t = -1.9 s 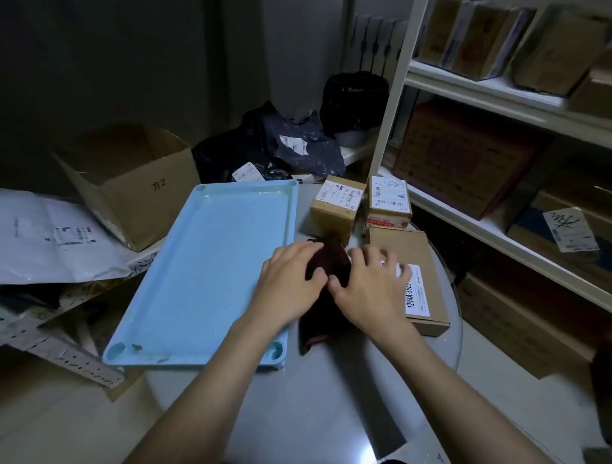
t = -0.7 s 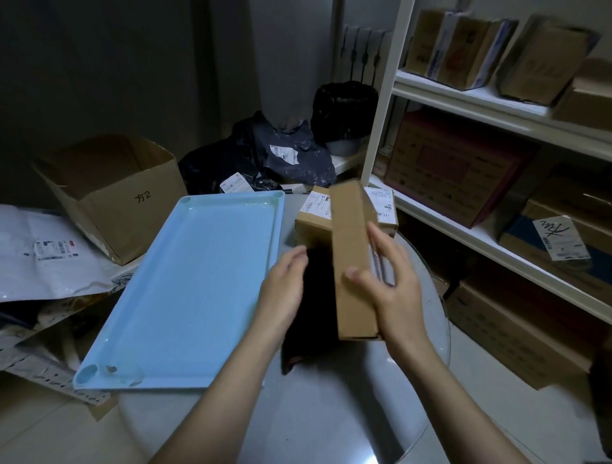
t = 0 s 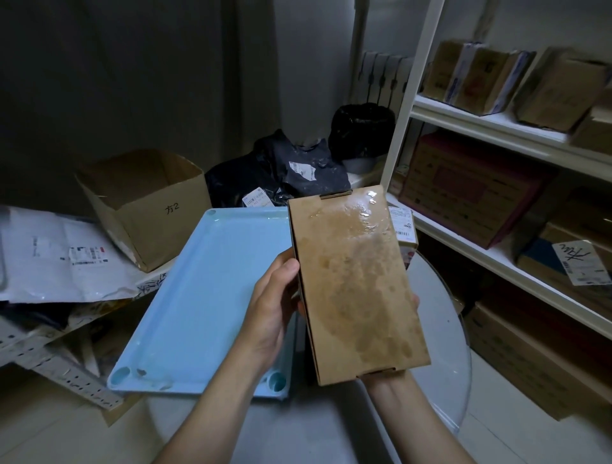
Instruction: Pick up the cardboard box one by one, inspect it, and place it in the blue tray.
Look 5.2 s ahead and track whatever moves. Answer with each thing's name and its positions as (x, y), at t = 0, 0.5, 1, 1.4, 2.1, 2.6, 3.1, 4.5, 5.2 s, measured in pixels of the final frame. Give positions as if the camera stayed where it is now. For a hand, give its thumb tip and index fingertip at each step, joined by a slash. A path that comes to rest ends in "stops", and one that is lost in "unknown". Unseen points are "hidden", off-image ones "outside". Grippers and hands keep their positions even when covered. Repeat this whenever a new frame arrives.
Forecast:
long flat cardboard box: (332, 268) (293, 260) (239, 296) (247, 310) (236, 318) stops
small brown cardboard box: (341, 234) (341, 234) (341, 234) (341, 234) (339, 213) (321, 232) (321, 265) (263, 212) (263, 221)
cardboard box with red-printed tape: (404, 232) (404, 232) (404, 232) (404, 232) (404, 232) (404, 232) (404, 232) (404, 232) (392, 224)

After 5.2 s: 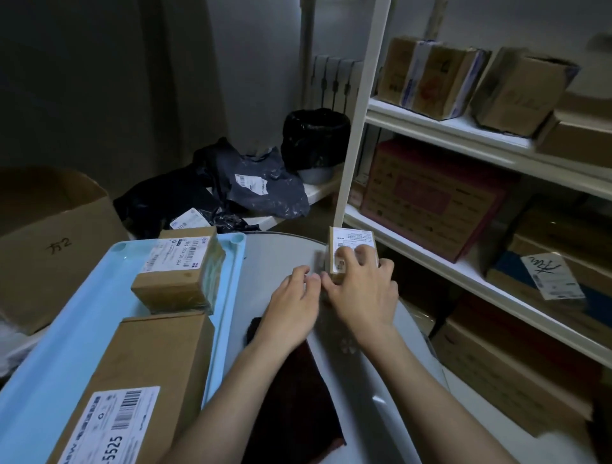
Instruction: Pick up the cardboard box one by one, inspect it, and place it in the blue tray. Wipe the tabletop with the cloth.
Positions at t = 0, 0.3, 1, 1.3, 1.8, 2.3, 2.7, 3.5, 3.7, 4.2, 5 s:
cardboard box with red-printed tape: (351, 252) (333, 254) (257, 326) (223, 335) (106, 315) (110, 345) (102, 353) stops
dark brown cloth: (295, 407) (295, 407) (295, 407) (295, 407) (295, 407) (295, 407) (307, 360) (304, 390) (302, 417) (311, 400) (341, 293)
left hand: (313, 272)/(310, 262) (297, 249)/(298, 246) (185, 356)/(188, 300) (132, 370)/(152, 311) (36, 350)/(65, 309) (59, 343)/(69, 325) (223, 408)/(246, 349) (217, 448)/(222, 417) (217, 449)/(225, 416) (213, 451)/(225, 408) (214, 442)/(222, 405)
right hand: (323, 272)/(343, 255) (352, 261)/(354, 235) (290, 340)/(240, 324) (266, 344)/(204, 337) (2, 438)/(94, 310) (82, 431)/(83, 335) (249, 416)/(272, 364) (234, 456)/(226, 422) outside/(217, 438) outside/(233, 435) (292, 320)/(297, 292)

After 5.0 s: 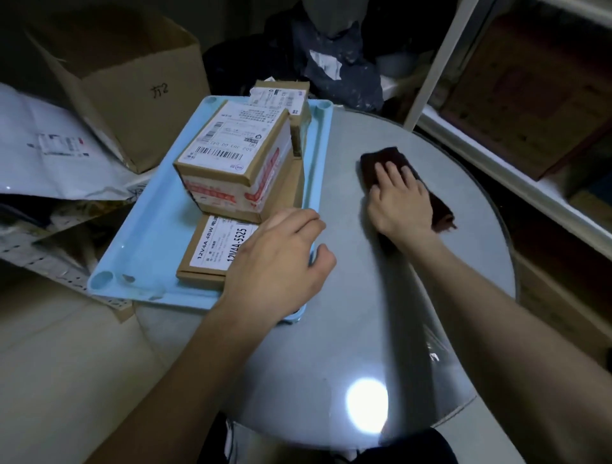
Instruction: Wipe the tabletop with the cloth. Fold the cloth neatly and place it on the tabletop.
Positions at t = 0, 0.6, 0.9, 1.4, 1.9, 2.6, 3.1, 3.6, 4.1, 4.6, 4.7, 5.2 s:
dark brown cloth: (404, 191) (379, 165) (381, 186) (395, 228) (374, 267) (393, 304) (378, 263) (390, 259) (438, 235) (464, 231) (454, 217) (453, 176)
left hand: (319, 245)/(320, 228) (318, 243)/(317, 231) (320, 241)/(319, 230) (321, 242)/(320, 228) (323, 245)/(319, 229) (325, 244)/(320, 228) (325, 242)/(321, 228) (319, 245)/(318, 233) (365, 192)/(363, 230) (374, 201)/(356, 215) (354, 173)/(341, 200) (380, 153)/(377, 174)
right hand: (374, 186)/(379, 165) (355, 161)/(359, 141) (363, 203)/(353, 180) (370, 254)/(351, 226) (338, 288)/(318, 255) (377, 333)/(350, 290) (348, 288)/(325, 255) (368, 277)/(342, 252) (446, 187)/(379, 195) (375, 201)/(371, 187) (404, 209)/(400, 192) (392, 169)/(427, 153)

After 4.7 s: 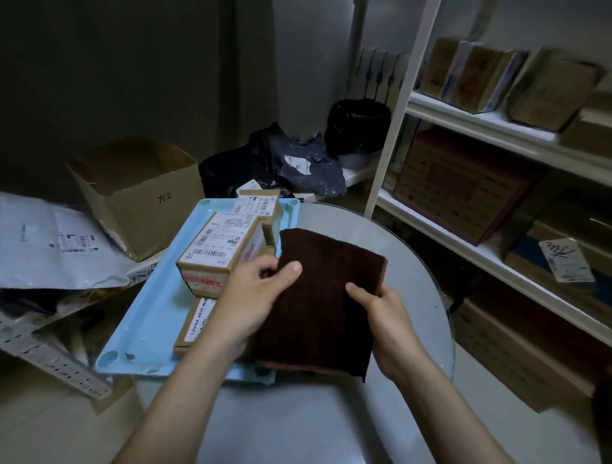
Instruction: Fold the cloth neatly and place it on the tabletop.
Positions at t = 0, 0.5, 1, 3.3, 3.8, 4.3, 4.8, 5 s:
dark brown cloth: (320, 301) (308, 287) (322, 295) (347, 291) (315, 282) (312, 274) (319, 269) (313, 266)
left hand: (301, 264)/(293, 284) (315, 252)/(314, 266) (299, 271)/(300, 264) (294, 243)/(320, 246) (292, 248)/(296, 222) (281, 235)/(297, 227) (290, 229)/(298, 202) (291, 225)/(292, 207)
right hand: (342, 285)/(341, 272) (323, 262)/(352, 246) (352, 256)/(328, 249) (374, 237)/(351, 246) (360, 257)/(349, 233) (365, 244)/(354, 240) (358, 260)/(357, 223) (353, 279)/(345, 254)

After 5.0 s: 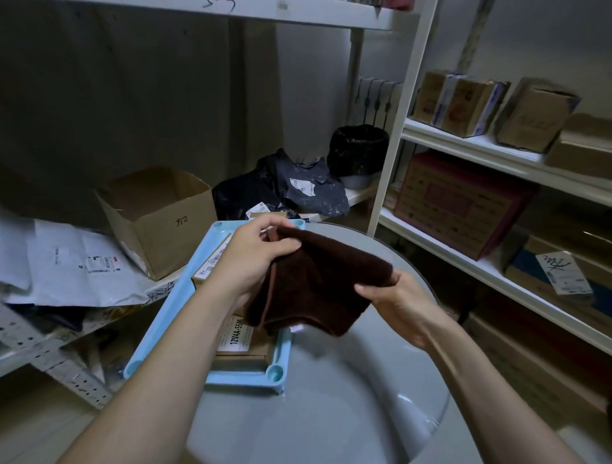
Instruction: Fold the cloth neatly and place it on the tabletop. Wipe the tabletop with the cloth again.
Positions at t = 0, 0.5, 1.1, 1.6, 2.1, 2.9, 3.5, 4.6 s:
dark brown cloth: (318, 279) (331, 298) (331, 314) (330, 329) (340, 354) (323, 335) (324, 349) (333, 313)
left hand: (298, 244)/(298, 228) (305, 301)/(307, 271) (288, 287)/(300, 297) (303, 305)/(314, 296) (289, 321)/(297, 314) (290, 325)/(298, 322) (289, 321)/(297, 320) (292, 322)/(299, 324)
right hand: (354, 290)/(346, 269) (359, 278)/(343, 265) (380, 295)/(363, 303) (348, 317)/(343, 304) (359, 336)/(339, 311) (295, 312)/(303, 289) (305, 333)/(299, 308) (319, 295)/(308, 279)

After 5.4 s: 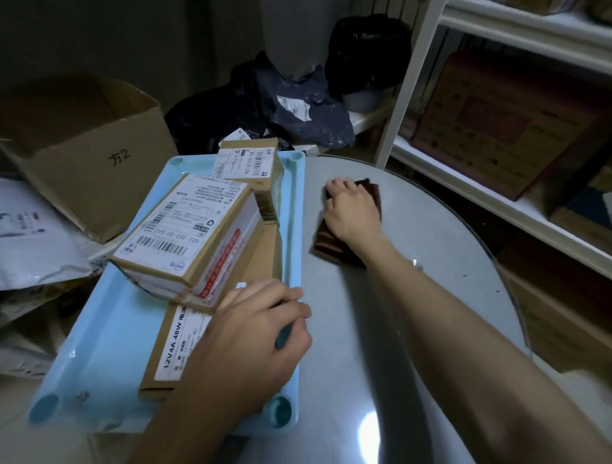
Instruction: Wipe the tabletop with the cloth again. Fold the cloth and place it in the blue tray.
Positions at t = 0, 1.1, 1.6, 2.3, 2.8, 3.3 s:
cardboard box with red-printed tape: (187, 237) (187, 237) (187, 237) (187, 230) (224, 234) (206, 237)
dark brown cloth: (348, 225) (374, 384) (246, 354) outside (150, 306) outside
left hand: (298, 321)/(308, 322) (300, 316)/(308, 317) (362, 312)/(356, 304) outside (150, 284)/(133, 267) (126, 262)/(131, 216)
right hand: (332, 201)/(329, 196) (352, 358)/(320, 321) unknown

